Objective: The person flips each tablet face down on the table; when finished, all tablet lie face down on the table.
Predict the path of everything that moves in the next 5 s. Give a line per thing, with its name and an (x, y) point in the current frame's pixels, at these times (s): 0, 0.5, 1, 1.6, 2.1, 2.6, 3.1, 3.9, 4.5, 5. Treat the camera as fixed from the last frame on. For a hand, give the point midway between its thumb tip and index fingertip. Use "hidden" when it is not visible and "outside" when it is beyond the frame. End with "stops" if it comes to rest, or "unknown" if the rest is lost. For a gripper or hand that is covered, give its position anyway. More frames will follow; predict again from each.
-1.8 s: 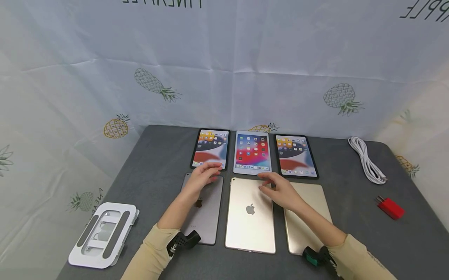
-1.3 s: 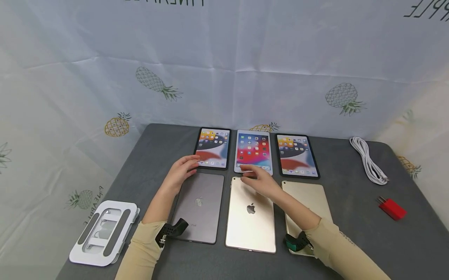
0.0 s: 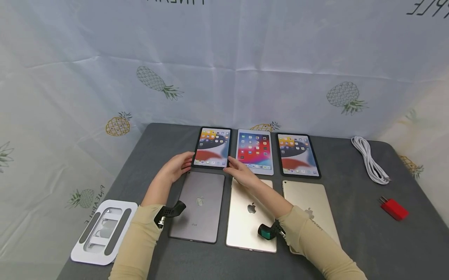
gray tablet with black bezel: (213, 148) (213, 147) (213, 145) (210, 144) (210, 142) (219, 138) (224, 138) (229, 142) (228, 142) (219, 145)
left hand: (192, 156) (193, 156) (193, 156) (190, 153) (193, 149) (212, 146) (221, 152) (218, 159) (213, 160) (199, 157)
right hand: (226, 164) (226, 163) (226, 164) (223, 164) (218, 161) (217, 148) (222, 146) (230, 145) (235, 146) (231, 151)

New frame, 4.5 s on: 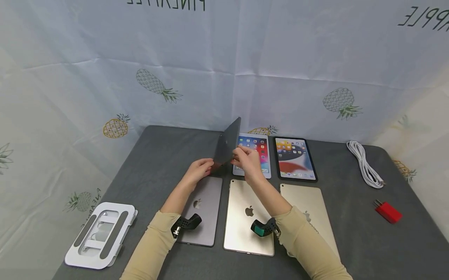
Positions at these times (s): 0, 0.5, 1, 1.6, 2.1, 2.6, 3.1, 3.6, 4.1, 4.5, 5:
gray tablet with black bezel: (227, 145) (217, 148) (211, 150) stops
left hand: (212, 162) (198, 159) (190, 158) (188, 162) (186, 161) (186, 162) (188, 163) (189, 165) (208, 163) (228, 168) (232, 169)
right hand: (234, 148) (229, 154) (226, 161) (223, 167) (218, 171) (220, 169) (220, 169) (221, 169) (243, 164) (267, 164) (272, 167)

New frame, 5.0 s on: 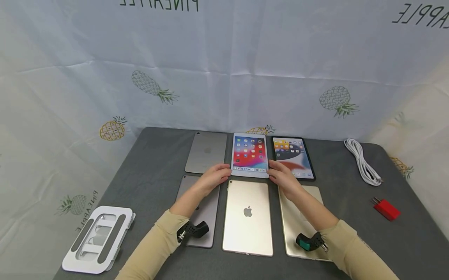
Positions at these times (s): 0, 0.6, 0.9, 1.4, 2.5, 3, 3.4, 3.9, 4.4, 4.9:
gold tablet with white bezel: (250, 155) (250, 155) (251, 155) (251, 154) (248, 149) (251, 149) (254, 146) (259, 146) (261, 151) (252, 156)
left hand: (230, 170) (232, 168) (233, 170) (232, 167) (232, 159) (239, 159) (241, 156) (253, 171) (242, 165) (236, 168)
right hand: (269, 166) (270, 166) (271, 165) (272, 166) (253, 165) (245, 163) (249, 160) (260, 153) (269, 163) (271, 172)

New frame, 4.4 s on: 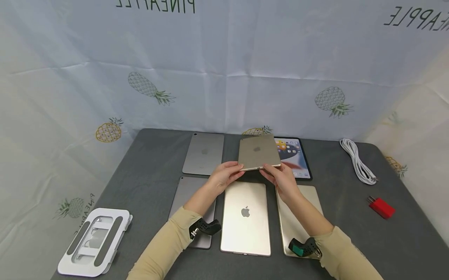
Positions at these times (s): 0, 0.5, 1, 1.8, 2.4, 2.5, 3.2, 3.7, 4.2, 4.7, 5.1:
gold tablet with white bezel: (258, 152) (250, 156) stops
left hand: (240, 166) (233, 169) (232, 170) (229, 176) (227, 178) (227, 178) (266, 179) (274, 176) (275, 176) (278, 175) (278, 170)
right hand: (266, 163) (268, 172) (266, 172) (264, 173) (264, 174) (265, 174) (295, 169) (305, 172) (305, 171) (305, 171) (296, 174)

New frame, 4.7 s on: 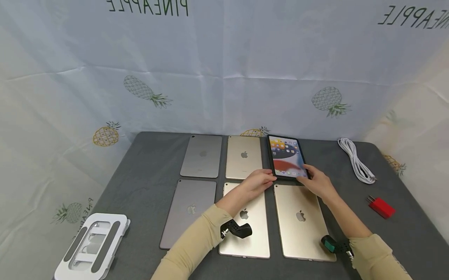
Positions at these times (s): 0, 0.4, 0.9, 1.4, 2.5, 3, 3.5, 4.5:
dark gray tablet with black bezel: (287, 157) (287, 156) (288, 151) (298, 148) (292, 157) stops
left hand: (275, 176) (275, 171) (278, 162) (279, 171) (279, 169) (277, 173) (276, 172) (276, 170)
right hand: (303, 172) (294, 174) (287, 166) (300, 159) (315, 167) (308, 172) (308, 176) (310, 178)

